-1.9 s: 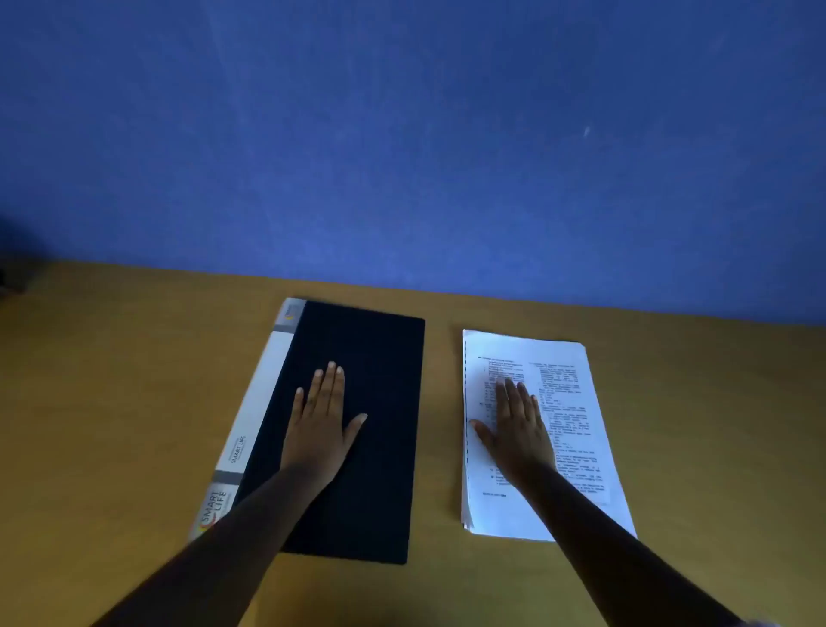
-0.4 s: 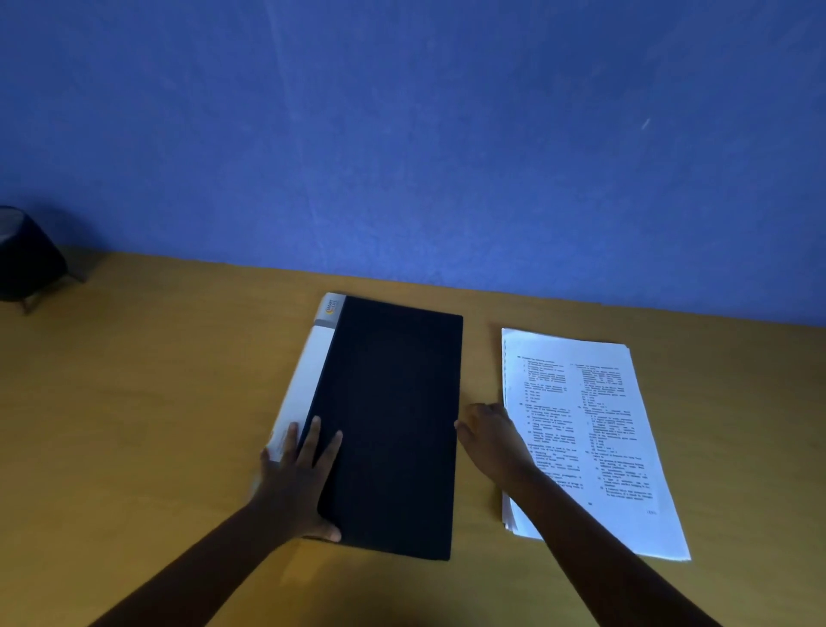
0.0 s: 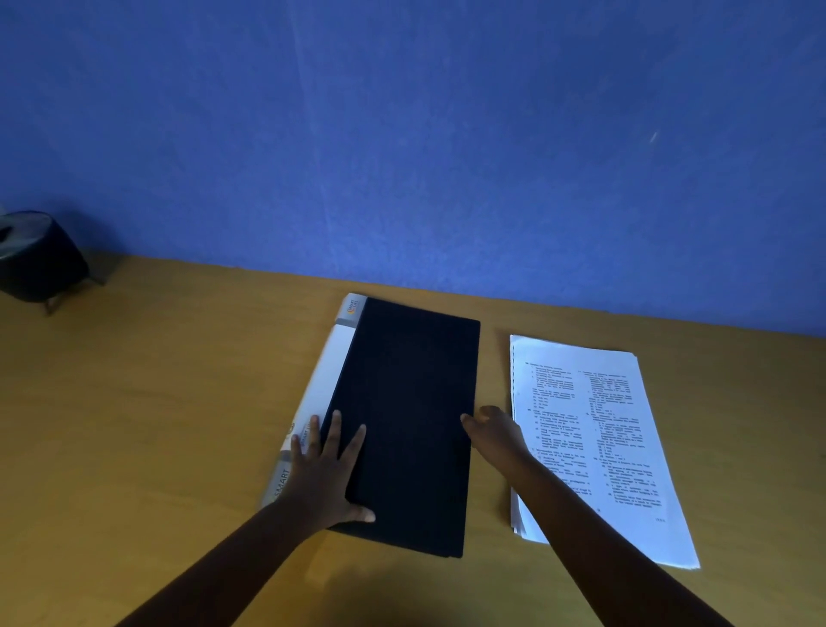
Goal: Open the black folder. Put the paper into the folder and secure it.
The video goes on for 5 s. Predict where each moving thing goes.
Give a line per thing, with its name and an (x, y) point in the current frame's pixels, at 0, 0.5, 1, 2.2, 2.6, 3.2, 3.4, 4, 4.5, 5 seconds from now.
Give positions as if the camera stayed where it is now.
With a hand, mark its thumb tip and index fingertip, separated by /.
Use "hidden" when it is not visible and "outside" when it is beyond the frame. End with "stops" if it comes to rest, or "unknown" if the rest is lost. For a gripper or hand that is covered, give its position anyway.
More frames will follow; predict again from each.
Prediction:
black folder: (391, 424) (394, 425) (395, 405) (322, 394) (325, 402) stops
left hand: (373, 517)/(361, 422) (358, 542)/(366, 442) (365, 487)/(367, 467) (334, 410)/(292, 383) (359, 433)/(325, 395) (377, 457)/(332, 399) (378, 458)/(333, 397) (371, 370)/(337, 326) (368, 367)/(340, 334) (514, 417)/(508, 390)
right hand: (464, 413)/(475, 420) (465, 407)/(465, 419) (496, 399)/(480, 408) (419, 471)/(435, 417) (428, 486)/(444, 428) (426, 489)/(436, 427) (426, 490)/(435, 427) (429, 491)/(436, 426) (431, 491)/(437, 424) (593, 419)/(601, 408)

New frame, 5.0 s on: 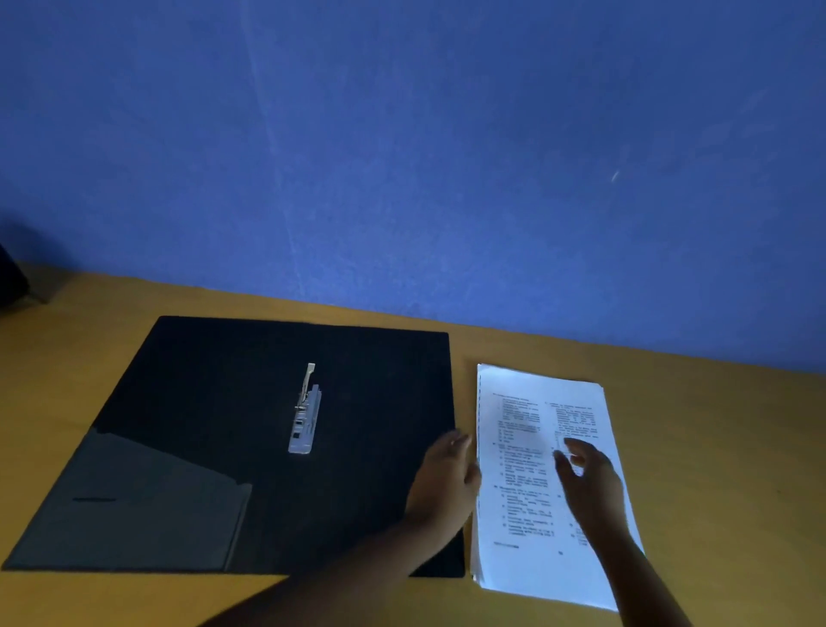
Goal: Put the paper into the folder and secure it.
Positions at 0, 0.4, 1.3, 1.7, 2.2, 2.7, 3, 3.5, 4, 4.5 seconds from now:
stack of printed paper: (551, 476) (551, 479) (551, 487) (536, 447) (442, 362) (444, 372) (443, 362) (439, 361) (408, 418) (394, 434)
left hand: (476, 455)/(471, 426) (494, 463)/(490, 447) (503, 448)/(499, 439) (479, 422)/(483, 400) (377, 379)/(363, 355) (371, 361)/(353, 342) (362, 357)/(358, 348) (354, 378)/(360, 392) (340, 426)/(335, 413) (273, 436)/(264, 405)
right hand: (557, 456)/(566, 443) (602, 476)/(627, 475) (593, 459)/(609, 475) (583, 431)/(584, 437) (465, 395)/(471, 371) (470, 391)/(499, 365) (493, 386)/(511, 359) (502, 400)/(493, 397) (478, 439)/(473, 431) (467, 455)/(462, 444)

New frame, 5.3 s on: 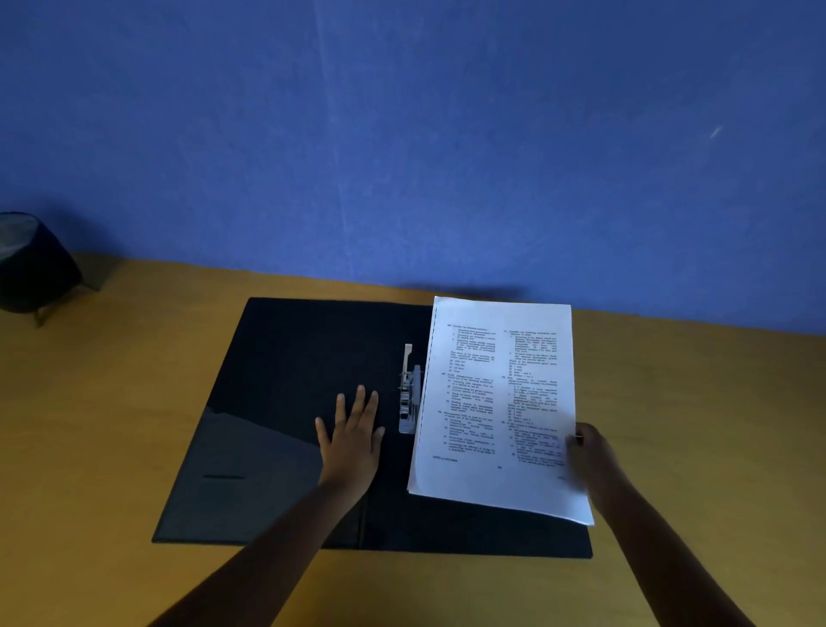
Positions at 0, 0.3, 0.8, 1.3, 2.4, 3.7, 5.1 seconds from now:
stack of printed paper: (501, 403) (492, 407) (485, 412) (481, 412) (481, 421) (482, 414) (481, 411)
left hand: (376, 422)/(369, 387) (377, 423)/(370, 388) (377, 423)/(370, 388) (412, 485)/(391, 414) (440, 534)/(411, 451) (441, 521)/(411, 450) (404, 368)/(412, 364)
right hand: (574, 438)/(566, 434) (570, 432)/(561, 426) (560, 439)/(557, 425) (573, 443)/(561, 418) (515, 336)/(493, 311) (563, 415)/(552, 399) (498, 434)/(491, 389)

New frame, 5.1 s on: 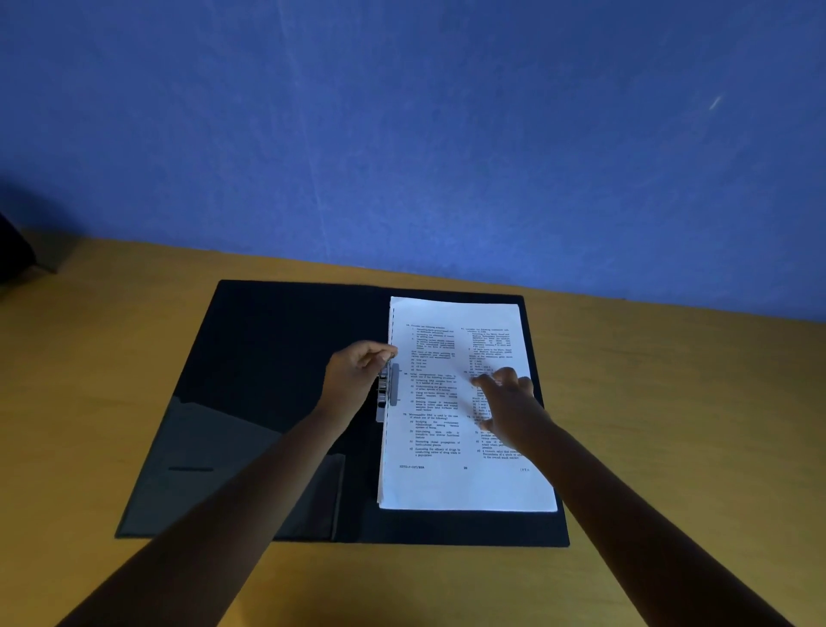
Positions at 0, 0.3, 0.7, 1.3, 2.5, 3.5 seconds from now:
left hand: (382, 355)/(391, 351) (382, 389)/(394, 374) (392, 440)/(386, 385) (394, 449)/(379, 418) (389, 455)/(377, 417) (346, 422)/(330, 387)
right hand: (479, 422)/(473, 376) (479, 423)/(473, 376) (479, 421)/(475, 377) (479, 422)/(473, 378) (479, 423)/(475, 376) (494, 435)/(510, 393)

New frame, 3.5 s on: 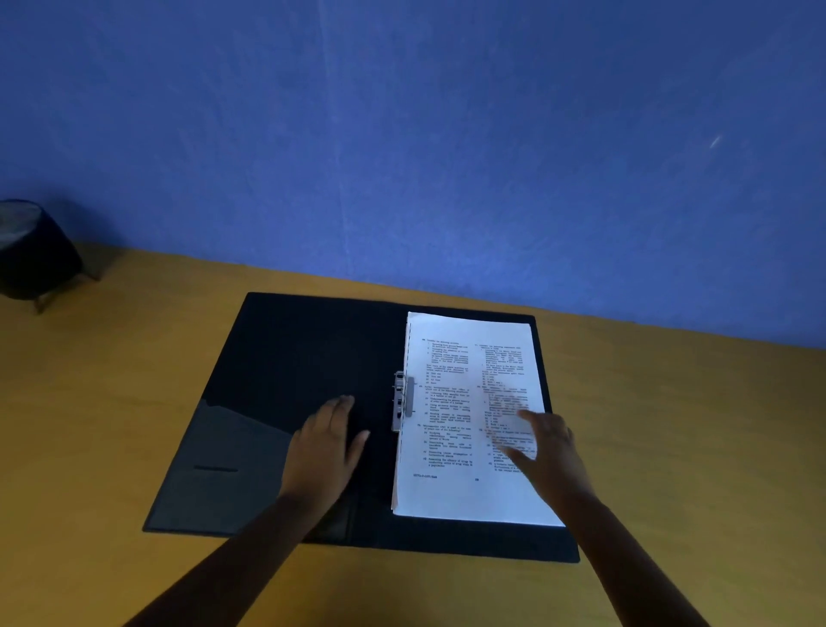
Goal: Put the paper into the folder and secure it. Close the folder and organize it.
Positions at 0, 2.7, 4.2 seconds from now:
black folder: (373, 419) (388, 414) (418, 429)
left hand: (363, 431)/(349, 397) (350, 380)/(366, 375) (346, 429)/(344, 400)
right hand: (506, 449)/(522, 409) (519, 459)/(561, 437) (492, 493)/(483, 456)

